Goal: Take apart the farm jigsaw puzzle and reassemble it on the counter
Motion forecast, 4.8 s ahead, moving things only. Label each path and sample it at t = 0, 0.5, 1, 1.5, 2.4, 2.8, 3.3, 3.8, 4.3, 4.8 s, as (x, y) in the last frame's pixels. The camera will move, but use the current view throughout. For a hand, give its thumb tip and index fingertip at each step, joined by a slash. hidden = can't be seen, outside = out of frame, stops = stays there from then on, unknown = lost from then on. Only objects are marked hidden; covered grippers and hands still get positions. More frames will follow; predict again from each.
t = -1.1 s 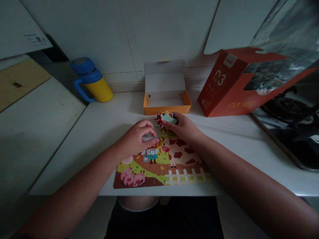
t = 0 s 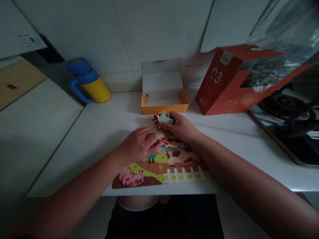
stack of puzzle pieces: (163, 119) (163, 119) (159, 125) (161, 125) (162, 122) (174, 112) (166, 130) (164, 225) (160, 219) (156, 215)
partly assembled farm jigsaw puzzle: (173, 162) (173, 162) (173, 162) (173, 162) (173, 162) (173, 162) (173, 162) (173, 162) (173, 162) (175, 152)
cow face puzzle piece: (164, 141) (160, 138) (153, 128) hidden hidden hidden hidden hidden hidden hidden
farmer head puzzle piece: (149, 145) (149, 145) (149, 145) (149, 145) (149, 145) (149, 145) (149, 145) (149, 145) (149, 145) (154, 138)
teal overalls puzzle piece: (151, 158) (151, 158) (151, 158) (151, 158) (151, 158) (151, 158) (151, 158) (151, 158) (151, 158) (153, 147)
left hand: (159, 145)/(163, 139) (158, 139)/(159, 140) (155, 132)/(150, 127) (153, 133)/(153, 131) (168, 151)/(165, 146) (155, 132)/(153, 132) (154, 131)/(152, 129) (149, 131)/(147, 137) (150, 135)/(146, 141) (156, 147)/(153, 136)
right hand: (159, 123)/(164, 122) (160, 122)/(164, 121) (158, 126)/(157, 127) (159, 130)/(158, 121) (160, 125)/(163, 119) (171, 119)/(172, 110) (164, 138)/(167, 132) outside outside/(158, 235) outside/(158, 224)

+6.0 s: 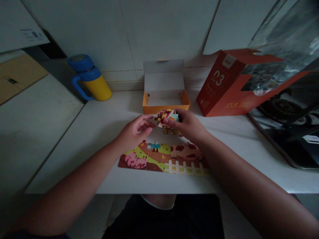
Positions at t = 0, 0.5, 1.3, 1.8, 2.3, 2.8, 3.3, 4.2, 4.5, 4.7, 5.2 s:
stack of puzzle pieces: (167, 119) (164, 121) (163, 121) (159, 124) (156, 125) (156, 129) (183, 111) (171, 117) (173, 115) (173, 115) (166, 124)
green meadow puzzle piece: (163, 132) (163, 132) (163, 132) (163, 132) (163, 132) (163, 132) (163, 132) (163, 130) (163, 130) (160, 128) (157, 126)
left hand: (152, 130)/(153, 119) (154, 134)/(153, 123) (152, 133)/(148, 128) (155, 130)/(151, 119) (151, 122)/(155, 114) (151, 125)/(158, 115) (153, 129)/(154, 122) (162, 136)/(161, 128) (160, 136)/(158, 128) (157, 130)/(154, 126) (155, 129)/(156, 123)
right hand: (163, 121)/(166, 118) (162, 120)/(162, 119) (161, 124)/(163, 116) (156, 130)/(156, 122) (155, 133)/(156, 122) (154, 136)/(152, 125) (175, 116)/(182, 115) (168, 115)/(165, 117) (170, 113)/(167, 114) (170, 115)/(167, 114) (161, 133)/(163, 117)

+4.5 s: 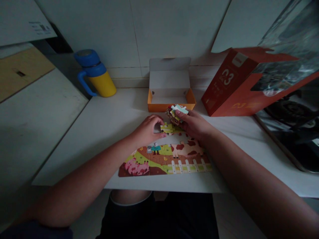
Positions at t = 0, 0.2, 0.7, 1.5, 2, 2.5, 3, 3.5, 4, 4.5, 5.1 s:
stack of puzzle pieces: (178, 114) (178, 113) (171, 122) (172, 122) (172, 122) (174, 120) (175, 138) (176, 139) (171, 130) (168, 128) (156, 134)
green meadow puzzle piece: (167, 128) (164, 126) (162, 124) hidden hidden hidden hidden hidden hidden hidden hidden
teal overalls puzzle piece: (155, 149) (155, 149) (155, 149) (157, 147) (158, 145) (159, 141) (160, 139) (162, 136) (160, 129) (157, 125) hidden
left hand: (164, 134)/(162, 126) (162, 128)/(158, 124) (160, 127)/(160, 121) (154, 170)/(157, 146) (158, 156)/(157, 143) (159, 146)/(162, 141) (158, 140)/(160, 138) (158, 136)/(160, 132) (156, 127)/(159, 124) (152, 117)/(155, 118) (153, 115)/(153, 114)
right hand: (176, 111)/(172, 112) (176, 113)/(172, 112) (166, 131)/(168, 115) (167, 128)/(170, 120) (167, 129)/(170, 120) (169, 126)/(171, 118) (179, 146)/(172, 139) (176, 148)/(171, 139) (167, 137)/(167, 127) (163, 135)/(166, 124) (151, 144)/(150, 128)

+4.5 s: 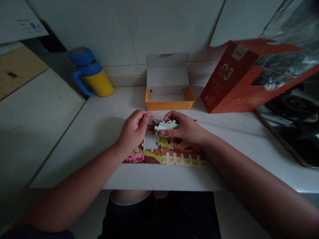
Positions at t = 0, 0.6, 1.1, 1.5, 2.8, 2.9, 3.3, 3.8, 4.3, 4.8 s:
stack of puzzle pieces: (166, 127) (154, 133) (156, 126) (156, 128) (170, 117) (170, 118) stops
pink pig corner puzzle pieces: (129, 158) (129, 158) (129, 158) (129, 158) (127, 151) (127, 150) (127, 151) (124, 148) (130, 142) (132, 139)
left hand: (149, 116)/(153, 117) (150, 114)/(151, 112) (138, 109)/(145, 111) (147, 112)/(159, 113) (130, 162)/(127, 140) (131, 161)/(127, 138) (131, 160)/(125, 138) (129, 153)/(127, 142) (132, 143)/(129, 137) (135, 145)/(131, 137)
right hand: (161, 134)/(165, 123) (150, 143)/(148, 127) (154, 135)/(153, 122) (154, 136)/(152, 124) (162, 125)/(167, 114) (162, 125)/(167, 114) stops

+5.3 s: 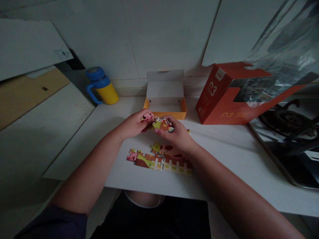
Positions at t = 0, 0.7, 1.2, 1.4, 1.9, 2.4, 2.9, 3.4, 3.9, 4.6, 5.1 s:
stack of puzzle pieces: (163, 125) (170, 120) (160, 127) (163, 125) (169, 137) (169, 140) (168, 141) (170, 137) (181, 125) (179, 126) (174, 129)
pig and dirt path puzzle pieces: (138, 159) (138, 159) (138, 159) (138, 159) (138, 158) (137, 160) (132, 161) (152, 136) (162, 132) hidden hidden
left hand: (154, 121)/(151, 121) (151, 118)/(151, 120) (158, 136)/(161, 117) (153, 132)/(156, 118) (137, 168)/(140, 151) (137, 167)/(135, 158) (133, 167)/(130, 159) (156, 139)/(152, 135) (164, 134)/(161, 130) (163, 142)/(162, 134) (159, 148)/(158, 141)
right hand: (155, 131)/(160, 125) (161, 123)/(167, 118) (152, 134)/(159, 123) (155, 132)/(164, 122) (161, 147)/(167, 132) (162, 151)/(166, 138) (161, 152)/(166, 138) (164, 148)/(167, 133) (173, 126)/(182, 120) (171, 134)/(178, 120) (170, 136)/(174, 124)

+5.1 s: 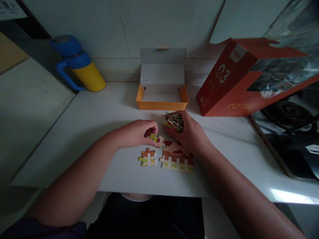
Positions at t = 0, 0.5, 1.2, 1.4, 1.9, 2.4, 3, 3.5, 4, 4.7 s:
stack of puzzle pieces: (173, 122) (170, 124) (175, 121) (172, 124) (169, 128) (189, 111) (179, 113) (179, 113) (178, 113) (174, 118)
partly assembled farm jigsaw puzzle: (177, 151) (177, 151) (177, 151) (177, 151) (177, 151) (177, 151) (171, 154) stops
green and cow-patterned puzzle piece: (156, 140) (163, 131) (167, 125) (165, 128) (162, 136) (185, 107) (175, 110) (175, 110) (175, 111) (170, 117)
white fence puzzle piece: (148, 158) (148, 158) (148, 159) (147, 142) (159, 122) hidden hidden hidden hidden hidden
pale green sky puzzle piece: (172, 118) (172, 118) (172, 118) (172, 118) (172, 118) (172, 118) (160, 123) (160, 123) (160, 122) (159, 118)
left hand: (156, 144)/(155, 136) (163, 134)/(158, 127) (145, 163)/(147, 151) (148, 145)/(146, 137) (157, 127)/(157, 122) (155, 125)/(158, 122) (159, 137)/(158, 119) (159, 136)/(155, 118) (160, 131)/(155, 117) (158, 123)/(156, 114)
right hand: (169, 130)/(173, 116) (162, 137)/(170, 116) (167, 129)/(175, 114) (165, 136)/(172, 117) (163, 143)/(169, 122) (184, 114)/(191, 108) (174, 118)/(179, 112) (174, 118)/(178, 112) (173, 118)/(177, 112) (170, 125)/(174, 115)

